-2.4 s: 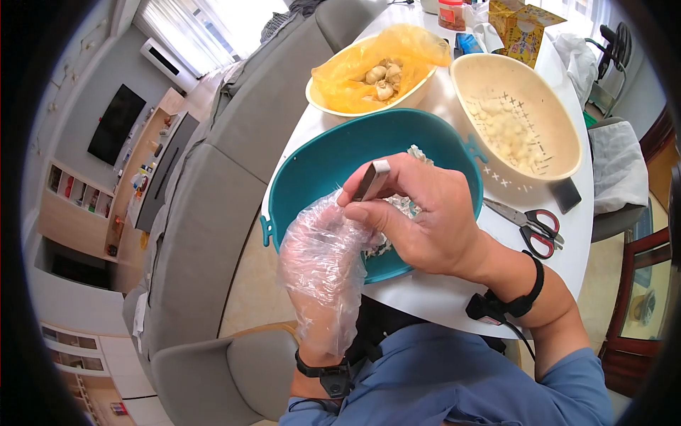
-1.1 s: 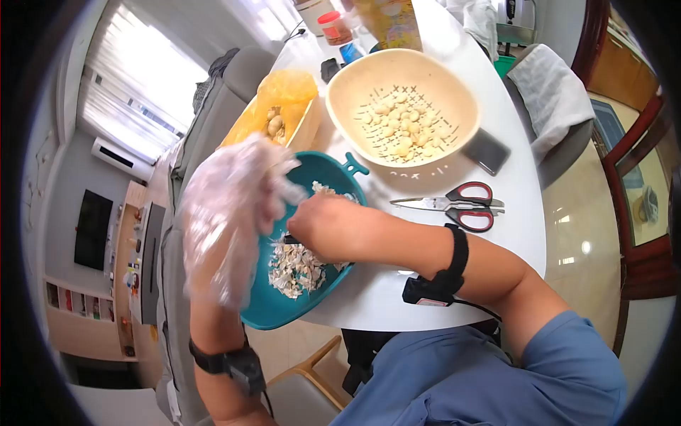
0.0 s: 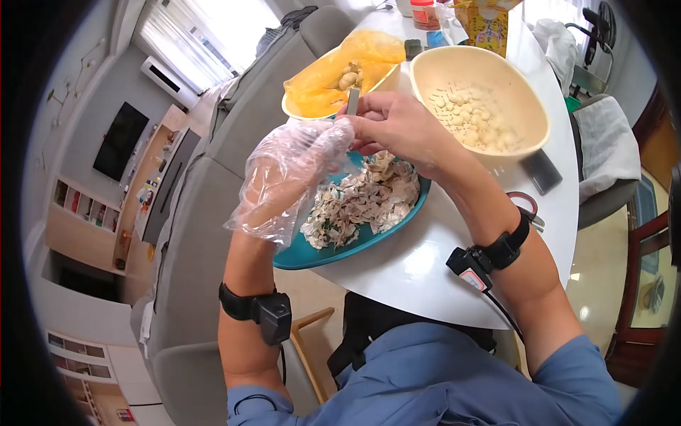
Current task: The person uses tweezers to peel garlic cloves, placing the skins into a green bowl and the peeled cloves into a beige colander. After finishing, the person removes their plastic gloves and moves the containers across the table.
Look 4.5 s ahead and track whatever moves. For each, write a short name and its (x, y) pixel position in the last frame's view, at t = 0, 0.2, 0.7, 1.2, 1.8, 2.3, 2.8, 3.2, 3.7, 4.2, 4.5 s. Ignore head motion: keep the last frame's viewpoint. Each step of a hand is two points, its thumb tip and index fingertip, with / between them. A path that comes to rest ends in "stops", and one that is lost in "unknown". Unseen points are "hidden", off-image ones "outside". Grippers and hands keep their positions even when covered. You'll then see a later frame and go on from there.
metal tweezers: (352, 106) (351, 109) (355, 123) (349, 124) (333, 138) (332, 139) (333, 131) (318, 144) stops
small garlic clove: hidden hidden hidden hidden hidden (321, 176) (317, 172) (309, 185) (315, 189) (312, 188) (310, 183)
left hand: (348, 128)/(341, 137) (346, 128)/(345, 145) (320, 207)/(331, 199) (325, 233)/(323, 225) (311, 186)/(320, 187) (299, 182)/(313, 176) (326, 174)/(322, 159) (317, 182)/(309, 174) (321, 192)/(309, 179) (318, 188)/(309, 178) (314, 192)/(309, 181)
right hand: (340, 120)/(342, 124) (337, 123)/(336, 127) (349, 140)/(359, 132) (347, 141)/(362, 134) (320, 153)/(326, 152) (321, 146)/(322, 146) (320, 138)/(321, 137) (308, 155)/(313, 147) (307, 151)/(311, 148) (306, 152)/(311, 145) (309, 158)/(311, 148)

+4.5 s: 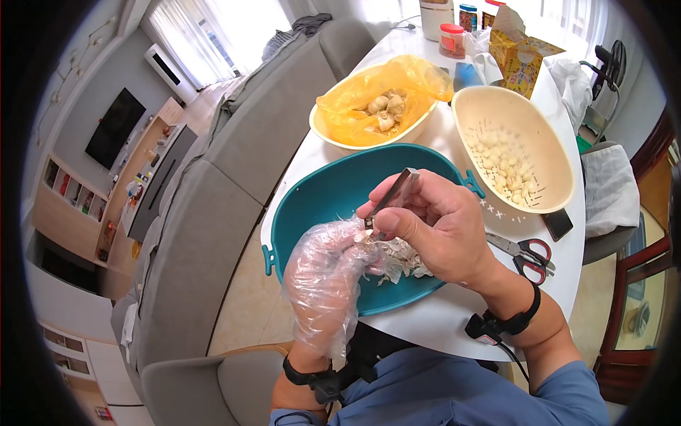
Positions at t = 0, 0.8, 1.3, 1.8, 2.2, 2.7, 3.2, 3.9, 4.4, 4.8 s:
metal tweezers: (390, 197) (388, 200) (389, 207) (398, 187) (404, 182) (386, 199) (394, 187) (388, 196) stops
small garlic clove: (362, 235) (366, 239) (370, 238) (384, 232) (371, 235) (381, 241) (365, 231) stops
left hand: (367, 246)/(361, 232) (363, 248)/(363, 236) (366, 245)/(370, 235) (380, 244)/(385, 234) (368, 242)/(376, 238) (390, 244)/(390, 244) (372, 243)/(377, 241) (372, 243)/(373, 235) (359, 237)/(375, 245) (357, 233)/(369, 234)
right hand: (380, 217)/(376, 202) (374, 221)/(378, 210) (371, 226)/(382, 211) (385, 194)/(384, 201) (395, 198)/(393, 189) (376, 220)/(380, 208) (386, 207)/(382, 189) (379, 215)/(382, 206) (376, 219)/(374, 203) (374, 223)/(375, 206)

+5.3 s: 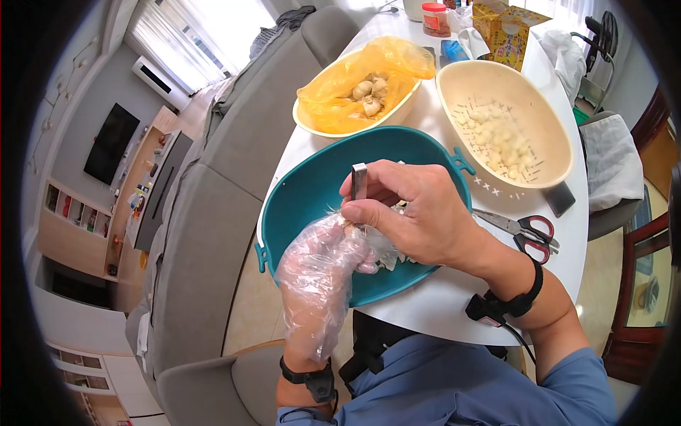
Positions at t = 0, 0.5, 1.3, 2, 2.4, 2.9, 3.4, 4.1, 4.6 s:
metal tweezers: (359, 189) (358, 198) (363, 200) (362, 199) (379, 183) (380, 192) (380, 195) (365, 225) (372, 180)
small garlic clove: (349, 225) (345, 223) (349, 224) (351, 232) (344, 234) (340, 230) (347, 229) (352, 235) (355, 240)
left hand: (360, 235)/(361, 224) (354, 239)/(351, 219) (349, 238)/(345, 214) (357, 243)/(349, 213) (349, 246)/(342, 225) (345, 240)/(335, 222) (347, 239)/(339, 222) (364, 248)/(355, 234) (367, 247)/(353, 236)
right hand: (353, 209)/(356, 193) (356, 221)/(356, 195) (365, 220)/(373, 215) (362, 219)/(382, 217) (380, 201)/(396, 195) (385, 203)/(388, 197) (377, 216)/(383, 200) (369, 241)/(375, 231) (360, 206)/(361, 194)

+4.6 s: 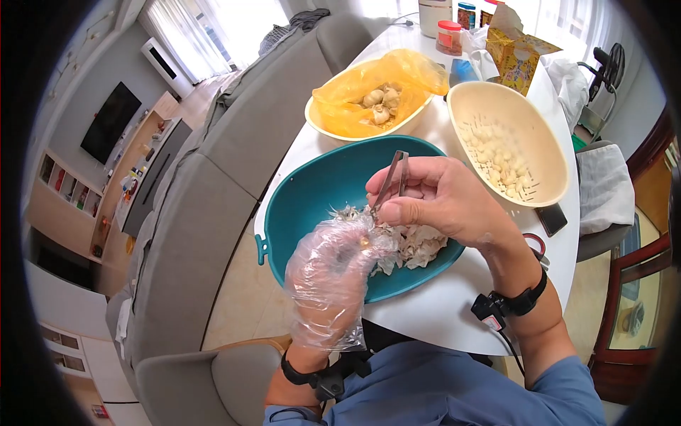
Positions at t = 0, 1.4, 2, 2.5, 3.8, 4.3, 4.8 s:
metal tweezers: (392, 183) (389, 193) (399, 180) (385, 191) (380, 196) (385, 191) (387, 191)
small garlic clove: (364, 241) (357, 232) (341, 225) (356, 222) (352, 227) stops
left hand: (375, 249)/(363, 236) (370, 239)/(359, 226) (349, 234)/(347, 215) (362, 228)/(363, 212) (357, 230)/(357, 217) (353, 225)/(362, 227) (362, 234)/(360, 222)
right hand: (379, 206)/(377, 196) (365, 203)/(377, 204) (371, 195)/(385, 187) (363, 208)/(376, 201) (359, 223)/(367, 205) (359, 213)/(373, 203) (362, 211)/(375, 203)

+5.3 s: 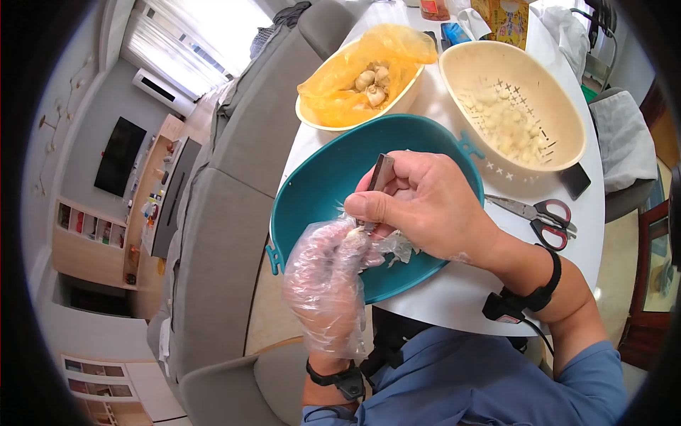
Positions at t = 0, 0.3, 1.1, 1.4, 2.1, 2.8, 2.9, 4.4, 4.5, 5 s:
small garlic clove: (353, 234) (356, 233) (363, 231) (360, 225) (351, 225) (341, 225) (341, 226) (359, 226) stops
left hand: (360, 235)/(359, 227) (359, 231)/(360, 225) (363, 234)/(359, 222) (366, 230)/(359, 222) (343, 227)/(350, 218) (347, 228)/(336, 210) (353, 227)/(342, 208) (367, 229)/(358, 220) (363, 229)/(357, 221) (360, 229)/(366, 218)
right hand: (350, 205)/(368, 203) (348, 223)/(376, 210) (358, 185)/(369, 202) (357, 203)/(375, 194) (345, 228)/(369, 202) (353, 213)/(359, 190) (352, 213)/(357, 189) (356, 190)/(367, 197) (356, 189)/(367, 200) (359, 187)/(370, 192)

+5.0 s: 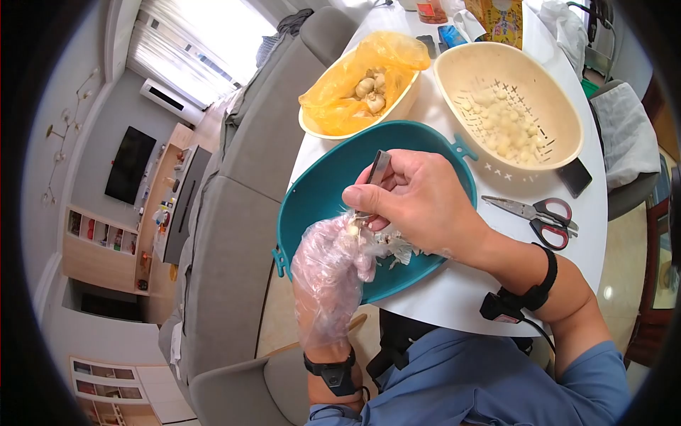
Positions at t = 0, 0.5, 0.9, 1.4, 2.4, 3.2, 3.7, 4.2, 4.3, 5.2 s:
metal tweezers: (373, 179) (371, 181) (369, 188) (382, 165) (376, 169) (362, 190) (369, 193) (370, 188) (372, 188) (374, 177)
small garlic clove: (352, 228) (349, 226) (346, 236) (341, 239) (343, 231) (350, 232) (351, 234) (353, 231) stops
left hand: (353, 232)/(360, 222) (358, 231)/(350, 205) (361, 237)/(346, 215) (353, 244)/(337, 224) (355, 235)/(343, 217) (356, 240)/(348, 216) (353, 243)/(342, 225) (361, 238)/(355, 213) (364, 236)/(357, 215) (332, 234)/(354, 210)
right hand: (351, 194)/(363, 198) (348, 192)/(358, 198) (345, 206)/(358, 207) (356, 172)/(365, 180) (350, 188)/(364, 176) (341, 215)/(356, 203) (339, 221)/(359, 209) (342, 211)/(358, 198) (343, 211)/(358, 198) (342, 201)/(367, 190)

